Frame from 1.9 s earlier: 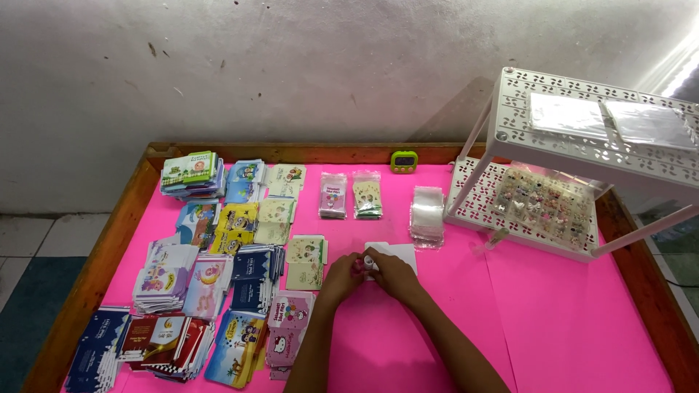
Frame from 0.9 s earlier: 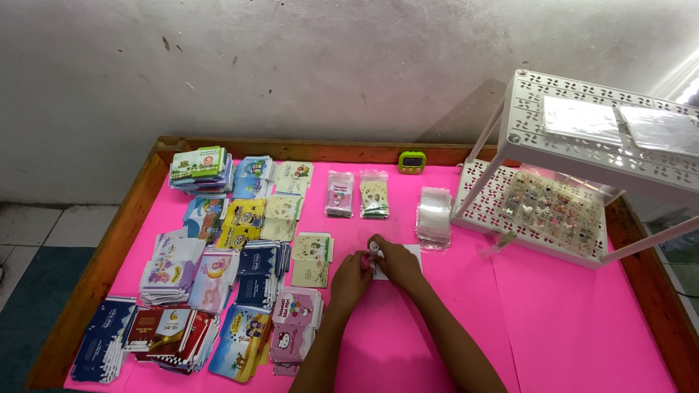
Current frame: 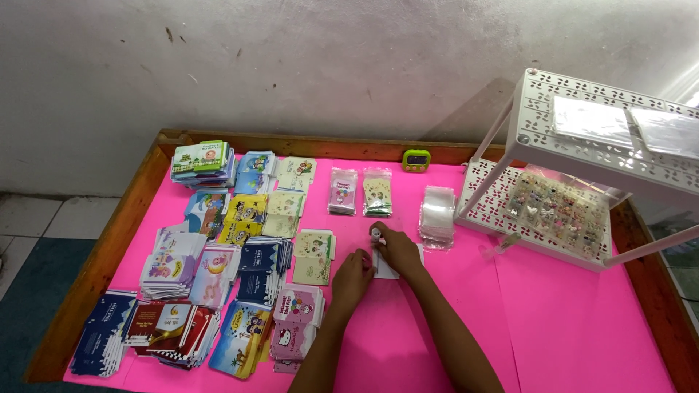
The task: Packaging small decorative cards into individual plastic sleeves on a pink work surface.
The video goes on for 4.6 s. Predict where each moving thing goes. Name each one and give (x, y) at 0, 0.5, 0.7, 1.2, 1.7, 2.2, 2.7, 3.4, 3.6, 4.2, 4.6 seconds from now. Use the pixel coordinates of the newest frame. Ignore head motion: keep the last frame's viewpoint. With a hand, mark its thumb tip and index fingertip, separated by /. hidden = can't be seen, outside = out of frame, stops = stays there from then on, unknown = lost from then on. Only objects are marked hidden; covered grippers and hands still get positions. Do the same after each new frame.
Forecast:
small glue stick: (375, 236) (376, 236) (375, 240) (372, 237) (377, 256) (376, 258) (375, 256) (381, 240) (381, 252) (378, 238) (379, 239)
left hand: (373, 271)/(367, 261) (373, 271)/(371, 258) (372, 270)/(365, 251) (371, 271)/(367, 244) (368, 270)/(373, 252) (362, 252)/(372, 249) (359, 259)/(370, 249) (374, 271)/(366, 236) (372, 270)/(367, 241) (373, 269)/(373, 261) (371, 273)/(375, 269)
right hand: (379, 248)/(375, 234) (380, 247)/(376, 233) (378, 251)/(375, 239) (376, 248)/(372, 235) (380, 266)/(376, 255) (380, 267)/(373, 255) (377, 267)/(373, 255) (382, 251)/(379, 240) (381, 264)/(380, 254) (377, 248)/(378, 236) (379, 250)/(379, 239)

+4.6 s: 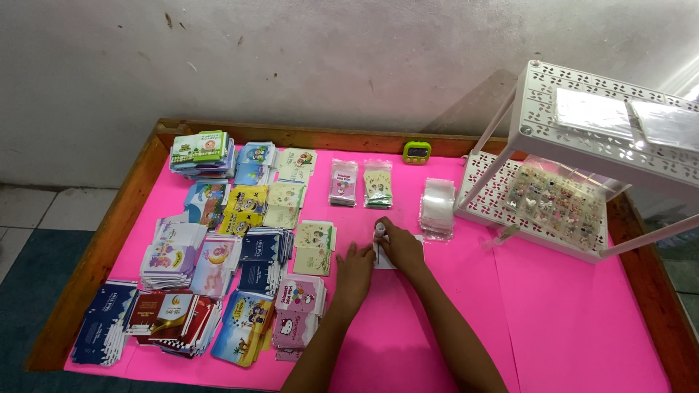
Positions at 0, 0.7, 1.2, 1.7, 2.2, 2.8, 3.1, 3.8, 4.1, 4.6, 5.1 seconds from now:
small glue stick: (380, 230) (401, 228) (380, 249) (379, 245) (381, 247) (400, 239) (399, 240) (400, 244) (402, 241) (393, 238) (381, 235)
left hand: (373, 264)/(376, 260) (376, 280)/(376, 266) (375, 281)/(376, 262) (373, 281)/(374, 262) (371, 282)/(376, 268) (373, 270)/(379, 250) (375, 263)/(378, 239) (371, 263)/(374, 235) (369, 263)/(369, 232) (376, 265)/(375, 238) (374, 262)/(375, 240)
right hand: (380, 241)/(380, 230) (392, 238)/(395, 237) (378, 256)/(382, 243) (378, 250)/(382, 232) (381, 253)/(382, 241) (393, 246)/(395, 242) (394, 246)/(399, 245) (393, 248)/(399, 247) (394, 243)/(399, 245) (383, 240)/(384, 237) (373, 238)/(377, 236)

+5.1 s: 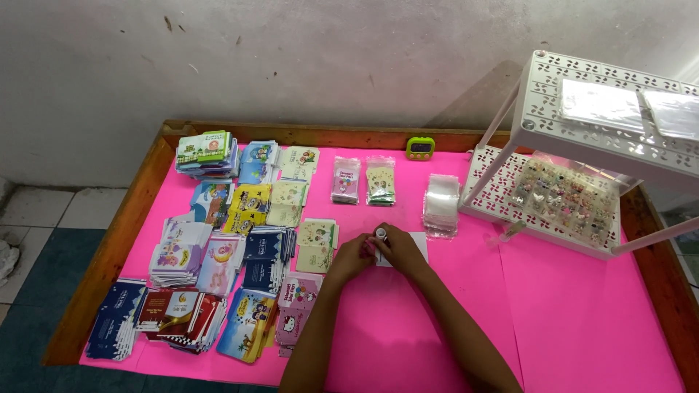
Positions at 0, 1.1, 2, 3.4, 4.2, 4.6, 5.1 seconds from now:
small glue stick: (380, 235) (377, 250) (380, 234) (387, 223) (394, 245) (401, 240) (404, 238)
left hand: (373, 261)/(375, 239) (375, 262)/(377, 247) (373, 263)/(372, 239) (376, 272)/(379, 259) (375, 262)/(375, 258) stops
right hand: (371, 237)/(376, 236) (367, 257)/(373, 253) (372, 243)/(371, 236) (377, 230)/(377, 223) (384, 252)/(384, 243) (390, 246)/(390, 240) (393, 243)/(391, 238)

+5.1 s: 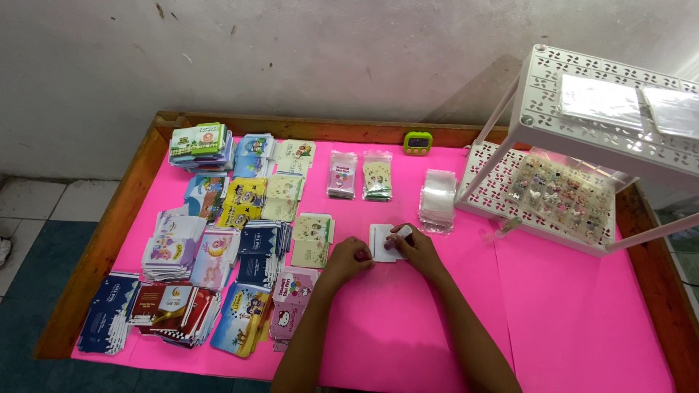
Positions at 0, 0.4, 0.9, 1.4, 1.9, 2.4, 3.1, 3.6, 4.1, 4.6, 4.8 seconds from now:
small glue stick: (401, 234) (401, 233) (400, 233) (400, 240) (388, 247) (390, 250) (381, 247) (399, 239) (378, 231) (372, 225) (369, 226)
right hand: (390, 238)/(388, 233) (388, 237)/(388, 233) (388, 237)/(388, 233) (385, 244)/(386, 237) (384, 256)/(381, 245) (383, 259)/(380, 248) (376, 254)/(374, 247) (391, 247)/(391, 239) (371, 237)/(370, 229) (366, 229)/(367, 224) (364, 233)/(364, 226)

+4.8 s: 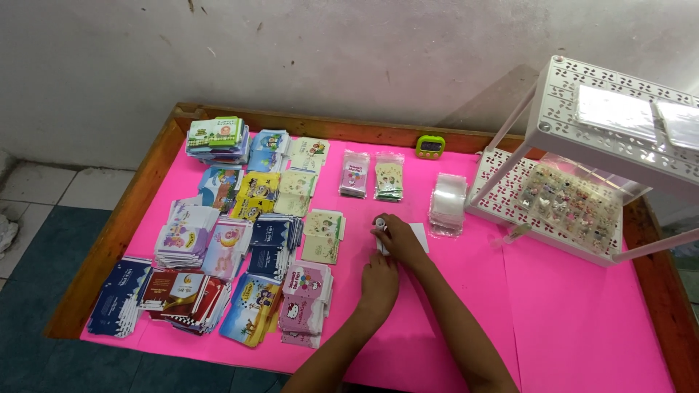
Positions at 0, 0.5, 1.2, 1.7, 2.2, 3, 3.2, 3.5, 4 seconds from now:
small glue stick: (380, 224) (383, 225) (384, 230) (402, 245) (401, 244) (389, 218) (388, 214) (384, 219) (397, 214)
left hand: (387, 271)/(385, 264) (392, 270)/(388, 266) (392, 273)/(390, 254) (382, 260)/(384, 260) (370, 270)/(381, 263) (376, 272)/(383, 258) stops
right hand: (375, 231)/(375, 223) (376, 232)/(377, 225) (377, 238)/(378, 231) (396, 252)/(393, 242) (395, 253)/(396, 245) (383, 226)/(383, 216) (384, 220)/(384, 213) (379, 226)/(377, 218) (390, 220)/(392, 214)

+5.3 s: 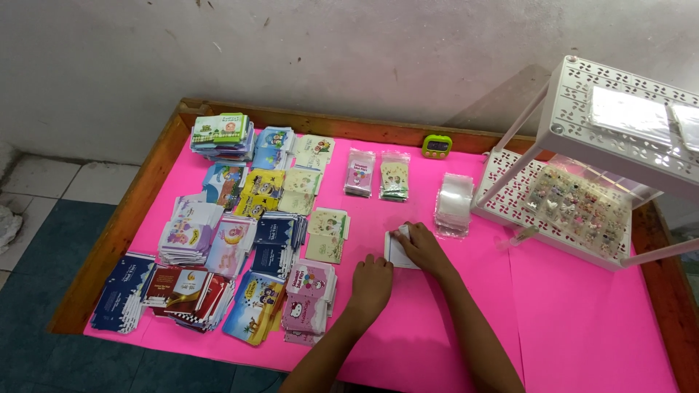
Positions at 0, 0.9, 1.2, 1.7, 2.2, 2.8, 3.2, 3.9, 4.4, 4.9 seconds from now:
small glue stick: (403, 230) (391, 225) (393, 227) (406, 233) (406, 256) (438, 263) (481, 226) (486, 220) stops
left hand: (380, 279)/(386, 269) (382, 275)/(386, 268) (385, 273)/(388, 268) (387, 259)/(386, 259) (384, 264)/(385, 261) (384, 265)/(382, 263) (385, 264)/(383, 263) (385, 264)/(384, 262) (387, 265)/(387, 250) (388, 263)/(387, 251)
right hand: (396, 233)/(401, 240) (382, 232)/(383, 223) (382, 232)/(383, 223) (397, 242)/(398, 229) (397, 266)/(399, 254) (437, 271)/(437, 251) (479, 229)/(489, 219) (480, 224)/(508, 208) (423, 251)/(433, 235) (421, 243)/(425, 229)

